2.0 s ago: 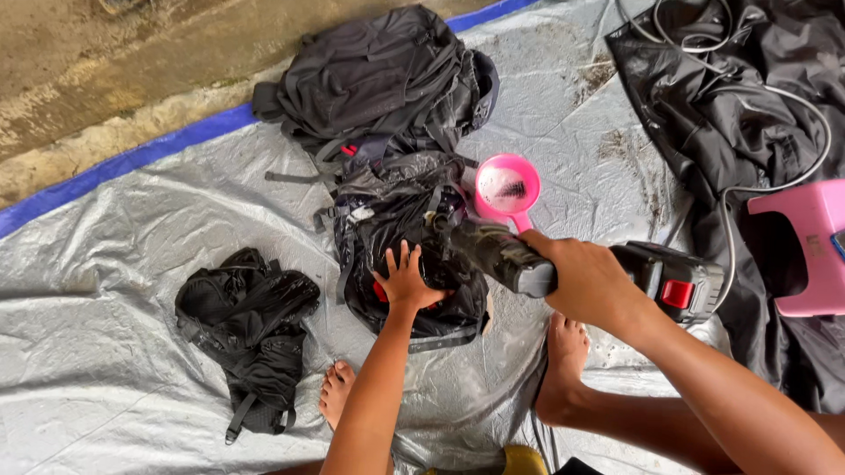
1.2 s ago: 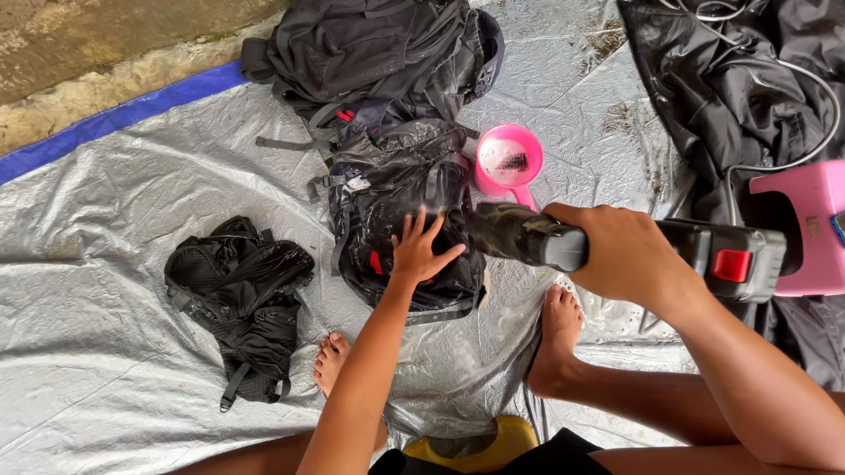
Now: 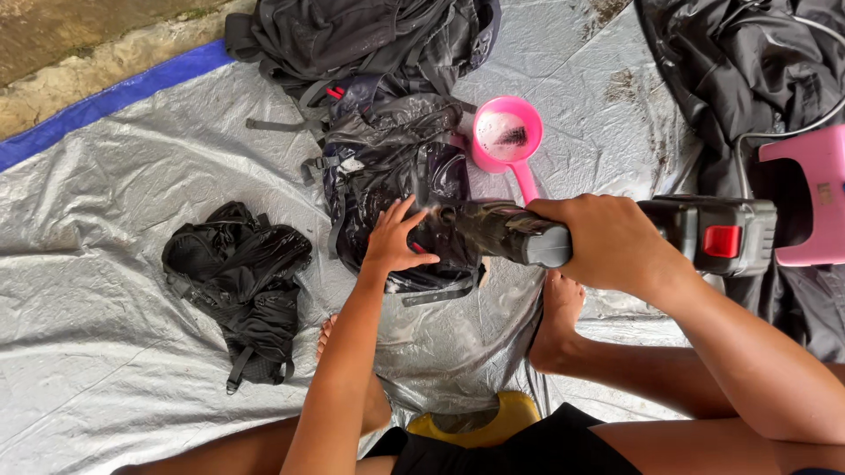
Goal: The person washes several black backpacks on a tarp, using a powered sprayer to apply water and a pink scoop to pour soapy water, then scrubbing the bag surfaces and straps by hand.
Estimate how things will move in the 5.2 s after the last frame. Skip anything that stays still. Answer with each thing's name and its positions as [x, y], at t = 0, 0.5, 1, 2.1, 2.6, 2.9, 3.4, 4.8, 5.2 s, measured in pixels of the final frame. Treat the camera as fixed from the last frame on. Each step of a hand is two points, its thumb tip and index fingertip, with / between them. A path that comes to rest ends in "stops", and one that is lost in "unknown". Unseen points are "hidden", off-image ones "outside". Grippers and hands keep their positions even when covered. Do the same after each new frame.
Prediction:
cordless pressure sprayer: [601, 237] [579, 251] [555, 270] [609, 230] [535, 203] [533, 200] [506, 210] [573, 202] [575, 198]
black backpack with red accents: [400, 205] [396, 201] [401, 196] [401, 201] [402, 200] [403, 200] [403, 200] [415, 193] [415, 193]
left hand: [439, 261]/[427, 211] [407, 238]/[423, 197] [398, 249]/[391, 230] [431, 255]/[431, 213] [433, 261]/[435, 214] [428, 268]/[434, 219] [432, 241]/[419, 204] [541, 210]/[554, 189] [542, 223]/[554, 187]
right hand: [563, 258]/[530, 213] [544, 282]/[506, 242] [531, 300]/[481, 272] [578, 248]/[547, 224] [519, 223]/[496, 175] [513, 214]/[495, 166] [503, 233]/[480, 193] [566, 204]/[561, 185] [558, 223]/[554, 182]

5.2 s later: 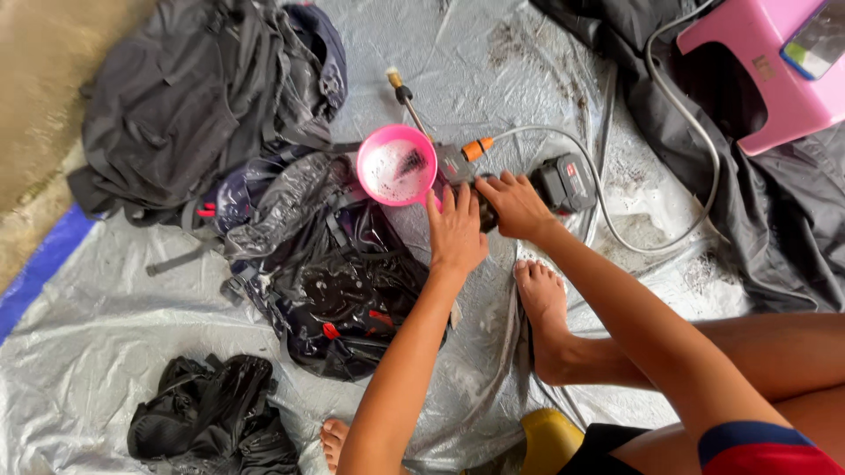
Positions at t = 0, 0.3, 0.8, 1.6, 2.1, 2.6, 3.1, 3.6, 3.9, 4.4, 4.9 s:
black backpack with red accents: [330, 270] [330, 270] [325, 276] [346, 277] [255, 317] [177, 425] [201, 432] [210, 429] stops
navy backpack with gray top: [288, 129] [288, 129] [288, 129] [288, 129] [288, 129] [288, 129] [288, 129] [288, 129] [288, 129] [288, 129] [264, 135]
left hand: [477, 236]/[472, 193] [468, 227]/[458, 189] [359, 286]/[312, 267] [331, 286]/[308, 282] [239, 364]/[210, 365] outside [191, 454]/outside [237, 343]/[210, 344] [294, 253]/[267, 231] [270, 200]/[246, 178] [230, 187]/[232, 184]
right hand: [499, 218]/[473, 181] [447, 186]/[441, 176] [374, 296]/[365, 236] [357, 276]/[348, 232] [291, 315]/[252, 273] [203, 403]/[153, 371] [222, 443]/[199, 396] [281, 336]/[250, 314] [311, 237]/[287, 205] [285, 180]/[288, 161] [274, 140]/[301, 149]

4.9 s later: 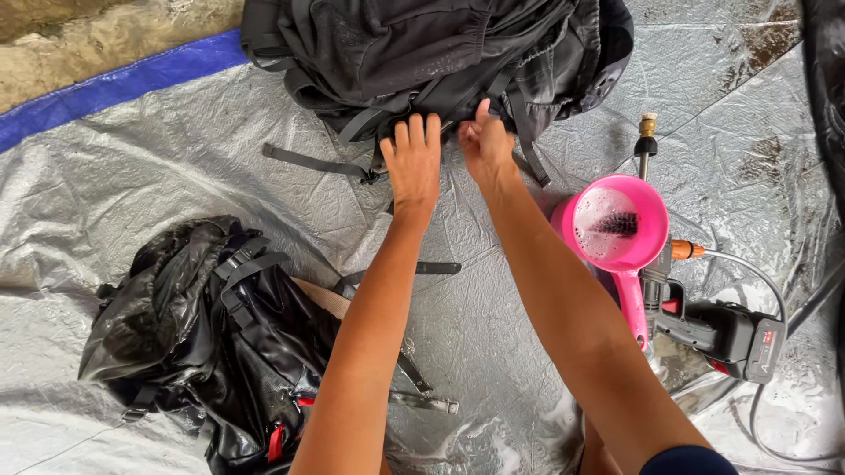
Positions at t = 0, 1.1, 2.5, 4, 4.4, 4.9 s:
navy backpack with gray top: [482, 90] [553, 130] [554, 236] [487, 299] [462, 242] [462, 233]
left hand: [424, 124]/[429, 121] [507, 273]/[480, 250] [578, 348]/[546, 276] [448, 304]/[422, 250] [430, 290]/[408, 218] [455, 243]/[422, 199]
right hand: [483, 99]/[490, 123] [546, 142]/[547, 97] [547, 218]/[665, 167] [469, 297]/[506, 235] [455, 271]/[455, 182] [475, 232]/[483, 214]

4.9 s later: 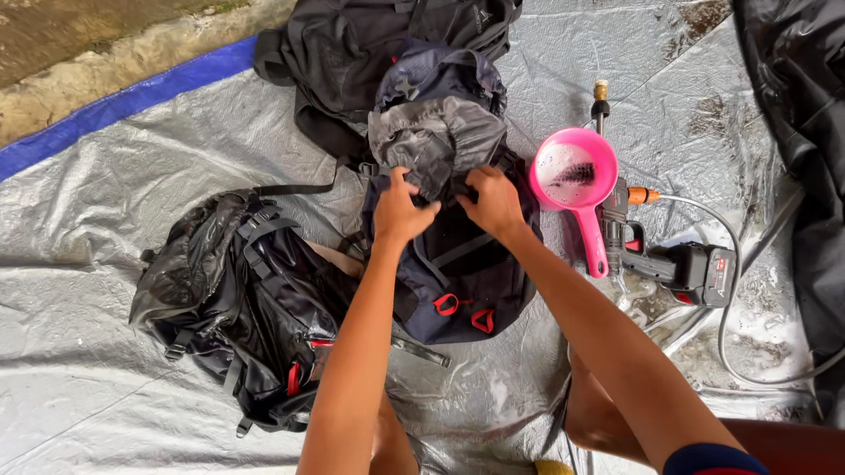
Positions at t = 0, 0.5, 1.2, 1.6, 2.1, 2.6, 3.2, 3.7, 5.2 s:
black backpack with red accents: [248, 310] [248, 310] [248, 310] [248, 310] [248, 310] [239, 320] [229, 321] [197, 339] [210, 334]
left hand: [440, 207]/[410, 171] [448, 227]/[421, 185] [462, 309]/[435, 225] [434, 309]/[435, 231] [420, 282]/[390, 236] [347, 324]/[334, 272] [338, 318]/[330, 281] [304, 347]/[293, 312] [452, 285]/[451, 199]
right hand: [460, 200]/[465, 183] [456, 204]/[475, 148] [476, 305]/[467, 228] [471, 312]/[468, 234] [413, 270]/[394, 229] [361, 307]/[335, 285] [375, 328]/[340, 299] [330, 365]/[303, 323] [486, 273]/[478, 213]

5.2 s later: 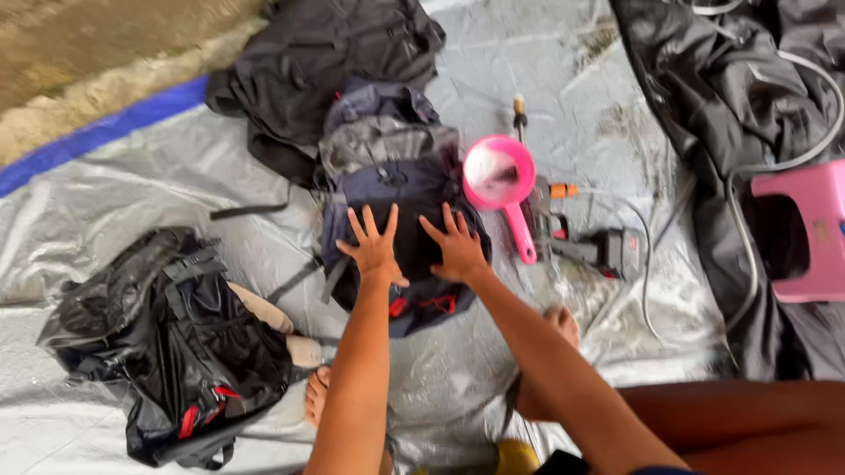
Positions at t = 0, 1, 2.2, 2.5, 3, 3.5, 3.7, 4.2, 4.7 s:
cordless pressure sprayer: [573, 245] [562, 236] [546, 251] [519, 260] [495, 263] [511, 256] [539, 282] [528, 254] [587, 252]
navy backpack with gray top: [396, 208] [392, 203] [393, 212] [386, 210] [380, 204] [379, 206] [382, 206] stops
left hand: [404, 287]/[395, 208] [534, 237]/[543, 212] [412, 298]/[377, 232] [393, 295]/[369, 223] [377, 257]/[346, 203] [384, 294]/[356, 230] [375, 288]/[356, 228] [367, 299]/[361, 236] [367, 300]/[360, 232]
right hand: [433, 273]/[421, 219] [525, 279]/[545, 226] [512, 295]/[498, 226] [492, 295]/[479, 238] [472, 299]/[457, 240] [495, 285]/[482, 228] [525, 314]/[497, 256] [502, 280]/[492, 221] [567, 276]/[542, 228]

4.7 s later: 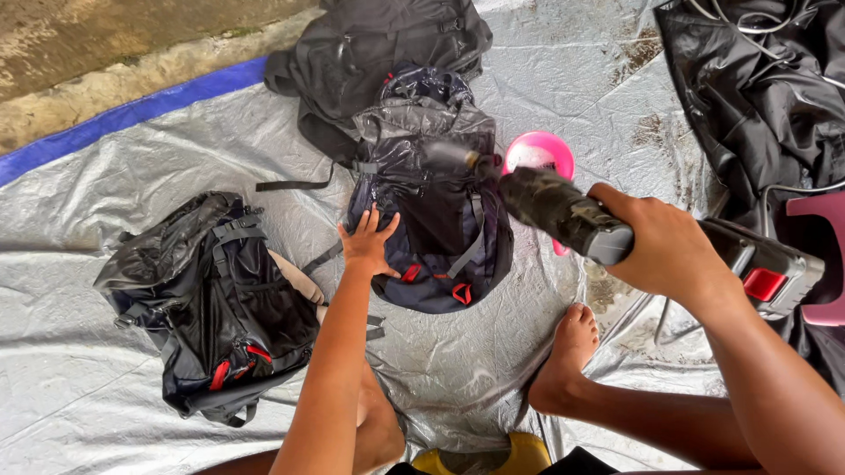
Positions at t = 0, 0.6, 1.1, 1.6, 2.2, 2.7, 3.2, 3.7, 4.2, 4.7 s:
cordless pressure sprayer: [631, 237] [606, 287] [593, 313] [599, 292] [601, 275] [612, 278] [573, 267] [581, 301] [580, 267] [612, 277]
navy backpack with gray top: [429, 191] [427, 189] [427, 191] [429, 187] [422, 176] [420, 177] [416, 166] [419, 170] [424, 151] [423, 156]
left hand: [399, 279]/[398, 214] [363, 240]/[377, 211] [353, 241]/[367, 222] [397, 260]/[365, 208] [395, 222]/[398, 198] [411, 263]/[432, 226] [408, 234]/[422, 197] [443, 272]/[433, 229] [461, 234]/[440, 192] [443, 264]/[436, 219]
right hand: [611, 257]/[589, 211] [583, 306]/[556, 283] [557, 358]/[552, 335] [569, 312]/[535, 299] [571, 298]/[526, 266] [587, 294]/[535, 278] [573, 292]/[528, 241] [564, 335]/[529, 272] [568, 298]/[538, 237] [587, 300]/[543, 237]

